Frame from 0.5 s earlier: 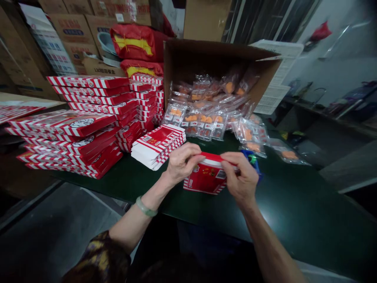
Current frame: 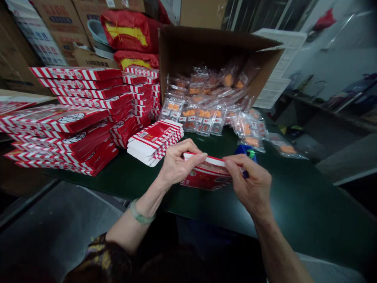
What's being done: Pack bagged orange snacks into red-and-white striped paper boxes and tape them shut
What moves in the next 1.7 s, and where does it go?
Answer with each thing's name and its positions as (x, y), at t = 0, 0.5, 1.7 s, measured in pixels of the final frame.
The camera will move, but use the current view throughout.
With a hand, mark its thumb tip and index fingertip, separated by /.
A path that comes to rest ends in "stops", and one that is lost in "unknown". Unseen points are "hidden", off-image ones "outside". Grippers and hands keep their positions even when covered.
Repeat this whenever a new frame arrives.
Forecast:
red-and-white striped paper box: (206, 173) (202, 165) (208, 159)
left hand: (206, 158)/(201, 161) (204, 173)/(204, 176) (195, 137)/(193, 127)
right hand: (228, 162)/(223, 166) (227, 169)/(217, 173) (219, 144)/(216, 141)

